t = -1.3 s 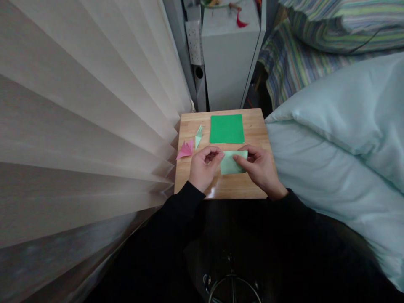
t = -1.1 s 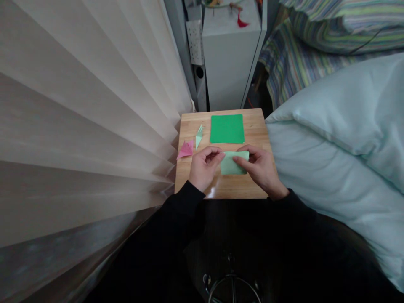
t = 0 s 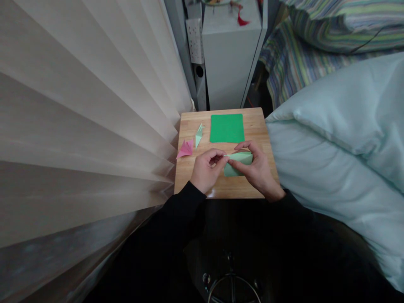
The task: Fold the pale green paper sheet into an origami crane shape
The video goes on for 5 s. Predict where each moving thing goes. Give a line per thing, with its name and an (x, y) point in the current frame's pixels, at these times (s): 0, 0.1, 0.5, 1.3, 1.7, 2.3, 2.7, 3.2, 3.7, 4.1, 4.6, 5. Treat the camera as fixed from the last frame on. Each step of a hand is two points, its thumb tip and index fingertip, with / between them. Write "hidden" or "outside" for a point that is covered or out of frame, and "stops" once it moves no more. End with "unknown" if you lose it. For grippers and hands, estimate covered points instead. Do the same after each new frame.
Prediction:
pale green folded paper square: (237, 162) (237, 163) (237, 163) (230, 171) (229, 170) (229, 167) (232, 162) (231, 160) (231, 160) (232, 160) (233, 161) (229, 159)
left hand: (229, 157)/(228, 160) (229, 157)/(228, 160) (227, 159)/(225, 158) (220, 170)/(221, 165) (223, 171)/(219, 164) (221, 170)/(221, 169) (219, 168)/(222, 167) (219, 174)/(222, 164) (220, 172)/(222, 166) (223, 172)/(224, 164) (227, 172)/(227, 165) (228, 173)/(231, 163)
right hand: (228, 160)/(237, 151) (228, 160)/(238, 151) (228, 160)/(237, 151) (228, 169)/(229, 159) (227, 170)/(228, 160) (230, 173)/(228, 175) (231, 176)/(224, 169) (228, 172)/(224, 166) (231, 172)/(227, 162) (230, 174)/(226, 162) (240, 173)/(236, 162) (237, 172)/(234, 160)

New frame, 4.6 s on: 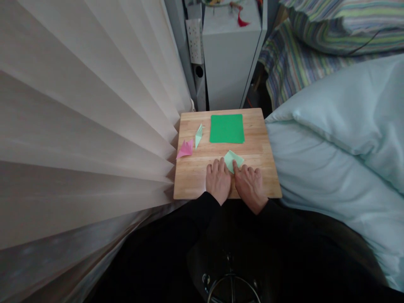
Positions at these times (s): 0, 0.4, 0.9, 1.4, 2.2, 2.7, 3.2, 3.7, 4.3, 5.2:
left hand: (227, 172)/(227, 165) (228, 173)/(231, 163) (228, 174)/(228, 163) (230, 172)/(226, 168) (221, 146)/(225, 157) (229, 151)/(222, 145) (229, 153)/(225, 148) (228, 154)/(226, 148) (228, 155)/(224, 151) (227, 149)/(223, 152)
right hand: (240, 173)/(235, 162) (237, 173)/(233, 161) (241, 171)/(239, 160) (250, 164)/(243, 161) (233, 159)/(235, 163) (227, 164)/(226, 162) (227, 162)/(225, 159) (228, 159)/(230, 163) (227, 160)/(230, 165) (231, 157)/(238, 146)

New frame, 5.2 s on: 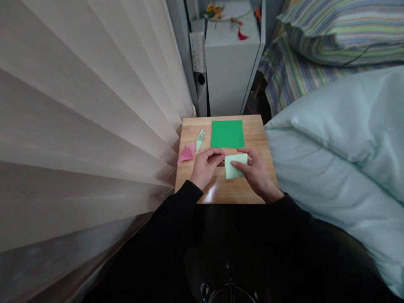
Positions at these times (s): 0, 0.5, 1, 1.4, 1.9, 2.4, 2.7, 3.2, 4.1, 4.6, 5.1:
pale green folded paper square: (235, 166) (236, 166) (231, 163) (226, 163) (225, 164) (223, 162) (225, 164) (223, 161) (226, 167) (225, 165) (225, 161)
left hand: (227, 154)/(224, 157) (228, 161)/(224, 157) (225, 161)/(218, 156) (212, 164)/(213, 161) (228, 183)/(225, 168) (224, 177)/(223, 166) (228, 177)/(227, 167) (226, 176)/(231, 161) (229, 172)/(233, 170) (225, 168)/(229, 164) (232, 179)/(230, 164)
right hand: (231, 162)/(238, 152) (230, 165)/(238, 152) (231, 164)/(239, 154) (236, 165)/(243, 157) (241, 165)/(236, 160) (235, 175)/(230, 164) (240, 170)/(235, 160) (232, 172)/(222, 164) (251, 170)/(246, 170) (240, 183)/(230, 171) (241, 182)/(232, 171)

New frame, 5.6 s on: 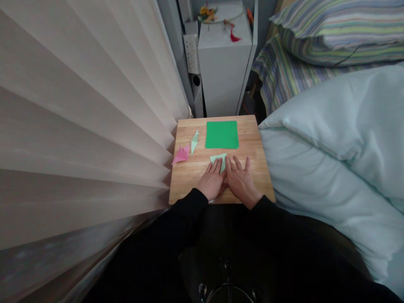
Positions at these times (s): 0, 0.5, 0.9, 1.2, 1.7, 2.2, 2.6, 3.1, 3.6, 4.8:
pale green folded paper square: (219, 162) (227, 169) (222, 169) (221, 168) (222, 169) (224, 165) (227, 166) (227, 173) (225, 172) (226, 181)
left hand: (227, 183)/(228, 166) (230, 183)/(231, 183) (214, 176)/(218, 172) (215, 172)/(220, 164) (218, 172)/(221, 163) (218, 171)/(221, 163) (219, 168)/(221, 162) (223, 178)/(224, 165) (225, 170)/(224, 167) (228, 169)/(230, 167)
right hand: (230, 173)/(224, 159) (235, 166)/(228, 157) (230, 176)/(221, 168) (227, 176)/(219, 167) (226, 170)/(223, 165) (224, 176)/(218, 165) (224, 178)/(218, 170) (233, 170)/(233, 169) (227, 170)/(228, 171) (234, 173)/(231, 171)

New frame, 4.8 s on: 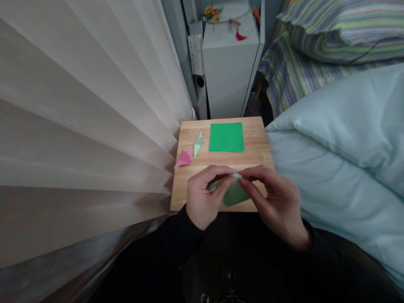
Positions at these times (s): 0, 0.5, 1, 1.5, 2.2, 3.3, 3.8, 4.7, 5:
pale green folded paper square: (232, 190) (235, 192) (231, 190) (232, 165) (227, 164) (229, 171) (227, 172) (225, 168) (222, 166)
left hand: (235, 177)/(237, 175) (237, 178)/(237, 177) (232, 179)/(231, 175) (225, 169)/(218, 169) (209, 164)/(211, 164) (228, 169)/(224, 163) (224, 170)/(224, 164) (230, 168)/(222, 173) (225, 171)/(224, 172)
right hand: (242, 182)/(239, 179) (242, 179)/(242, 184) (241, 180)/(242, 187) (248, 160)/(249, 164) (241, 164)/(242, 169) (231, 168)/(232, 168) (234, 172)/(233, 170) (228, 174)/(229, 157) (225, 177)/(225, 172)

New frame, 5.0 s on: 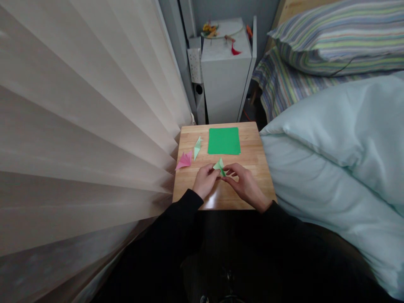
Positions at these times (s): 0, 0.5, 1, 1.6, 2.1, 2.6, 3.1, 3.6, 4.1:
pale green folded paper square: (220, 167) (225, 167) (224, 171) (224, 174) (225, 180) (223, 177) (223, 179) (224, 182) (228, 181)
left hand: (223, 171)/(222, 172) (229, 174)/(224, 170) (216, 175)/(223, 172) (224, 170)/(223, 176) (223, 168)/(223, 180) (216, 175)/(218, 168) (218, 175)/(217, 174) (219, 181)/(214, 185) (228, 186)/(224, 192)
right hand: (222, 177)/(222, 172) (229, 173)/(225, 170) (229, 176)/(225, 174) (232, 177)/(227, 180) (223, 175)/(225, 182) (229, 174)/(227, 174) (227, 180)/(227, 171) (232, 175)/(233, 169) (233, 178)/(236, 177)

